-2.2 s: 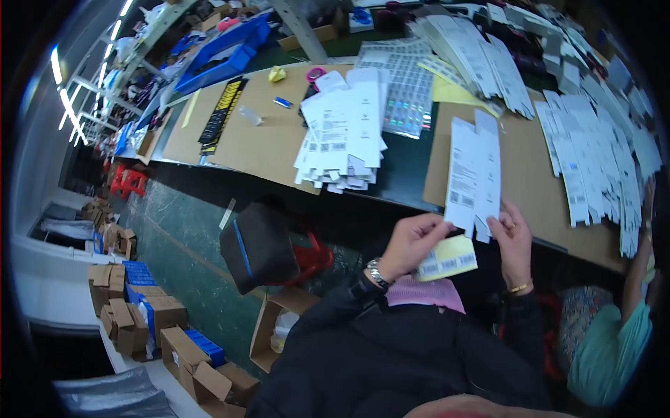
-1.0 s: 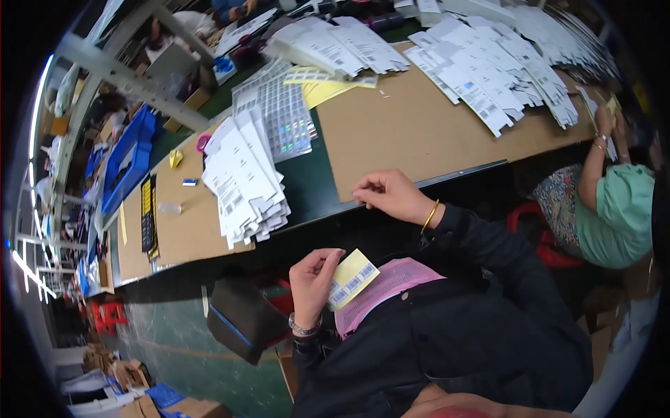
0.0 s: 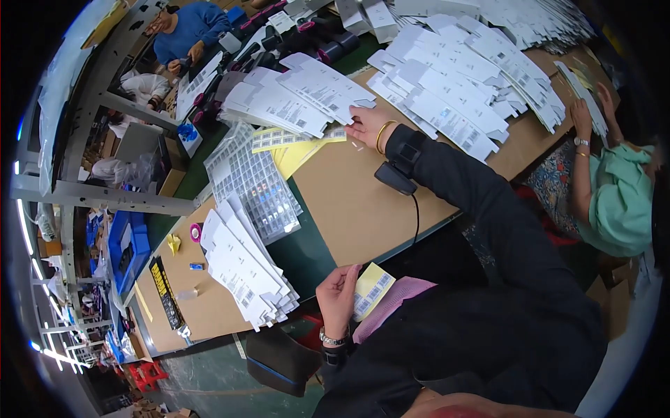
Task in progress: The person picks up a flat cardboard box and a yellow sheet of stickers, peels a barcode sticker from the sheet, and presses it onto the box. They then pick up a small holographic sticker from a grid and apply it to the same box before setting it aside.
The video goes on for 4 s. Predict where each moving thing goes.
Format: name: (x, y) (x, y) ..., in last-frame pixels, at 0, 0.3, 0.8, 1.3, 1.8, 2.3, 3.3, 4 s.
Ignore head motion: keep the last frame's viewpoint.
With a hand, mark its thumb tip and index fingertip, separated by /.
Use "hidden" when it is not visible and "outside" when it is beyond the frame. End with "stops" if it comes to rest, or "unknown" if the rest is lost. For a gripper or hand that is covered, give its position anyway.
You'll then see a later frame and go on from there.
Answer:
yellow barcode sticker sheet: (372, 291) (370, 285) (367, 282) (367, 282) (364, 281) (365, 280) (373, 277) (368, 275)
stack of flat white boxes: (330, 90) (310, 80) (289, 100) (283, 100) (280, 98) (283, 105) (299, 95) (303, 81)
left hand: (354, 267)/(358, 266) (353, 263)/(356, 262) (349, 260)/(354, 258) (350, 261)/(353, 260) (345, 260)/(348, 260) (345, 261)/(348, 261) (355, 261)/(357, 257) (350, 255)/(352, 250)
right hand: (347, 106)/(347, 107) (337, 101)/(342, 98) (317, 127)/(338, 114) (297, 120)/(315, 85) (294, 108)/(306, 86) (298, 113)/(307, 84) (272, 75)/(278, 45) (294, 46)/(304, 21)

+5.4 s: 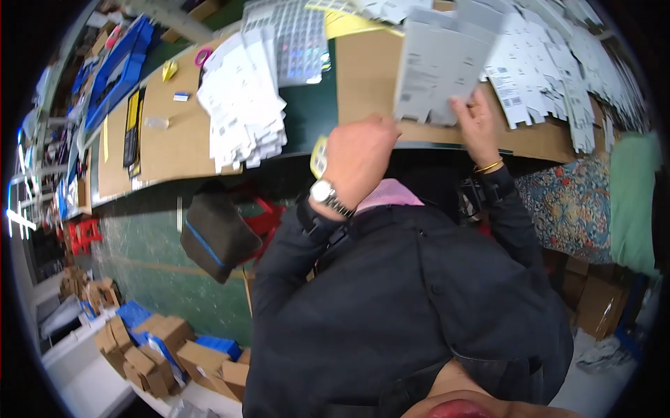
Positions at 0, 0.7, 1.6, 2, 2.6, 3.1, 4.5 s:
yellow barcode sticker sheet: (319, 158) (362, 176) (364, 175) (365, 173) (367, 171) (362, 173) (375, 168)
stack of flat white boxes: (445, 65) (392, 102) (386, 86) (386, 86) (386, 86) (386, 86) (382, 91)
small bunch of flat white boxes: hidden outside outside outside outside outside (383, 82)
left hand: (392, 137)/(383, 136) (372, 144)/(360, 125) (365, 146)/(364, 127) (366, 146)/(364, 127) (365, 144)/(364, 126) (362, 146)/(360, 129) (371, 135)/(358, 112)
right hand: (453, 98)/(454, 81) (409, 80)/(420, 78) outside (354, 12)/outside outside (452, 7)/outside (406, 71)/(410, 58)

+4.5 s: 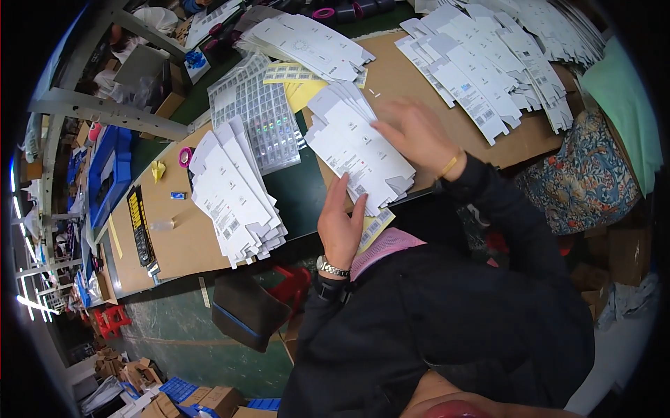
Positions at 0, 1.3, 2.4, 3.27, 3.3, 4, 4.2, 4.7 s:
yellow barcode sticker sheet: (375, 227) (370, 228) (370, 230) (378, 232) (380, 232) (371, 246) (372, 240) (380, 238)
stack of flat white boxes: (361, 152) (361, 148) (367, 145) (375, 144) (378, 145) (383, 142) stops
flat white cardboard box: (319, 47) outside (367, 146) (375, 146) (378, 147) (383, 143) stops
small barcode sticker: hidden hidden hidden hidden hidden (394, 244) (392, 237) (399, 229)
left hand: (363, 197)/(345, 177) (361, 195)/(346, 175) (367, 194)/(340, 166) (371, 186)/(345, 159) (373, 186)/(347, 159) (345, 206)/(349, 186) (354, 206)/(350, 183) (383, 220)/(380, 211)
right hand: (378, 126)/(378, 109) (361, 27)/(356, 2) (392, 168)/(400, 136) (402, 166)/(406, 134) (404, 167)/(409, 134) (395, 211)/(384, 172) (393, 232)/(378, 194) (409, 235)/(408, 213)

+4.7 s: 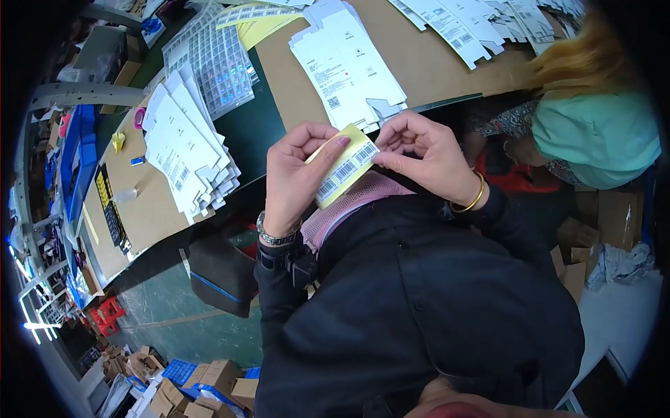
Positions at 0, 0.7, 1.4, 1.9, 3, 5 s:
yellow barcode sticker sheet: (343, 165) (339, 158) (335, 154) (328, 176) (348, 155) (356, 148)
small barcode sticker: (365, 154) hidden hidden (369, 96) (364, 100) (348, 105)
left hand: (345, 143)/(342, 134) (341, 139)/(335, 115) (331, 130)/(331, 120) (320, 146)/(312, 157) (342, 133)/(332, 119) (349, 135)/(345, 123)
right hand: (378, 160)/(375, 134) (374, 144)/(371, 135) (363, 144)/(367, 137) (378, 96)/(378, 97) (378, 92)/(376, 84) (356, 99)/(358, 98)

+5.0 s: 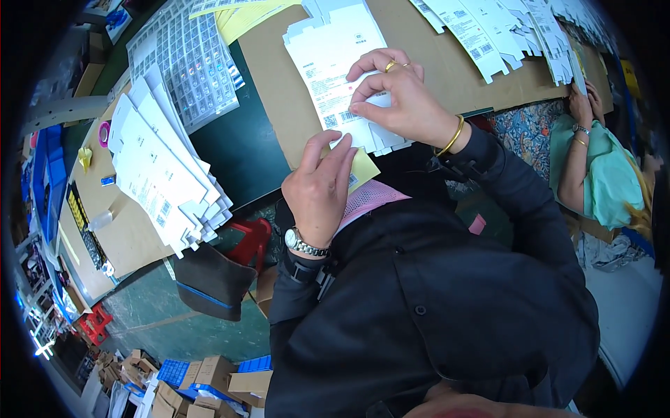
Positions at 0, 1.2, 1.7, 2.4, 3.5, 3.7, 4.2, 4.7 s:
yellow barcode sticker sheet: (360, 169) (362, 153) (363, 149) (309, 217) (294, 209) (300, 198) (320, 188) (315, 182)
flat white cardboard box: (345, 75) (351, 61) (356, 44) (371, 35) (464, 8) (464, 15) stops
small barcode sticker: (349, 116) (354, 88) hidden hidden (468, 42) hidden hidden hidden
left hand: (352, 153)/(347, 140) (347, 131)/(329, 117) (351, 127)/(333, 111) (277, 198)/(260, 177) (261, 176)/(253, 157) (264, 170)/(256, 153) (305, 161)/(282, 134) (296, 151)/(272, 121)
right hand: (358, 109)/(361, 109) (388, 78)/(399, 49) (397, 65)/(403, 59) (414, 62)/(415, 55) (508, 38)/(505, 30) (503, 28)/(513, 18) (346, 170)/(341, 147) (343, 150)/(338, 136)

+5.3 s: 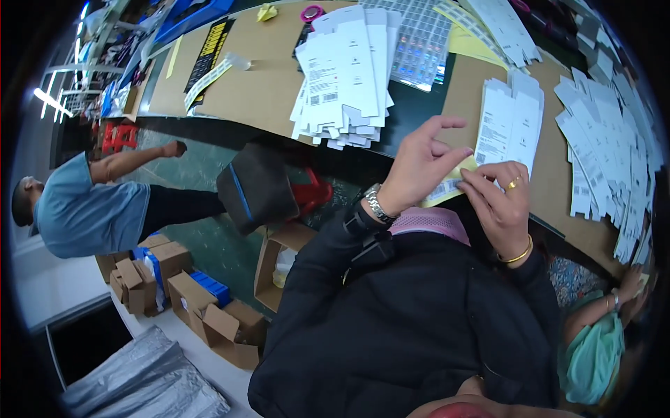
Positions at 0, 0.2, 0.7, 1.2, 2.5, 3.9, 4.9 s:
yellow barcode sticker sheet: (450, 183) (450, 181) (454, 186) (468, 199) (471, 201) (470, 199) (443, 205)
flat white cardboard box: (508, 127) (508, 127) (508, 127) (508, 127) (508, 127) (508, 127) (596, 167)
small barcode sticker: (452, 185) (452, 185) (480, 172) (502, 162) (486, 165) (488, 164) (576, 174)
left hand: (463, 153)/(458, 125) (464, 154)/(457, 128) (460, 162)/(462, 143) (474, 189)/(476, 178) (472, 188)/(478, 178) (471, 188)/(475, 176) (453, 180)/(456, 161)
right hand: (467, 187)/(470, 173) (467, 186)/(469, 175) (477, 200)/(481, 194) (510, 166)/(513, 164) (494, 166)/(498, 165) (496, 157)/(509, 147) (592, 196)/(601, 189)

